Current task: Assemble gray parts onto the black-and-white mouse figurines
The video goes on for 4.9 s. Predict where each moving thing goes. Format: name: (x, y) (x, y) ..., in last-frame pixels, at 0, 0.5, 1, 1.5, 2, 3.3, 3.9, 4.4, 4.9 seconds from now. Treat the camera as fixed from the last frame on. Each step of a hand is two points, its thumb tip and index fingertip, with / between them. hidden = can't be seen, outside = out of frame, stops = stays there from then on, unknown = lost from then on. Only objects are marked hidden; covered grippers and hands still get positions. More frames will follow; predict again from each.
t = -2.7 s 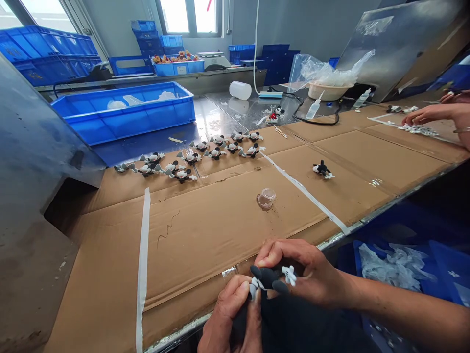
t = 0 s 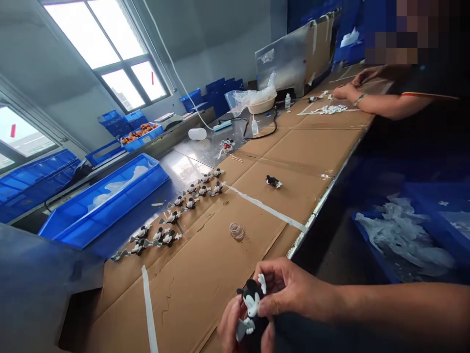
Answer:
black-and-white mouse figurine: (251, 302) (270, 263) (241, 177) (231, 149) (249, 149) (242, 149) hidden hidden hidden
right hand: (258, 323)/(260, 296) (281, 276)/(268, 262) (298, 187)/(288, 190) (268, 138)/(268, 137) (259, 142)/(258, 142) (253, 144)/(252, 144) (256, 141)/(255, 141) stops

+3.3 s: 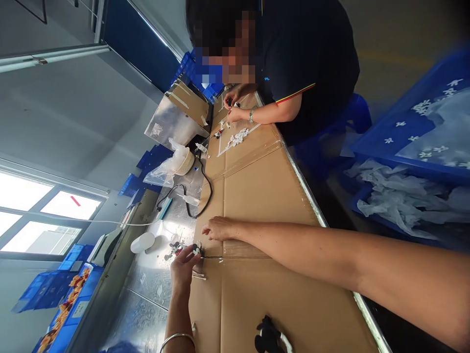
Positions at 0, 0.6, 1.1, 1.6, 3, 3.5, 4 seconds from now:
right hand: (201, 237)/(201, 235) (201, 231)/(201, 229) (198, 233)/(198, 227) (199, 238)/(197, 230) (196, 236)/(193, 228) (203, 218)/(206, 221) (202, 224)/(204, 223)

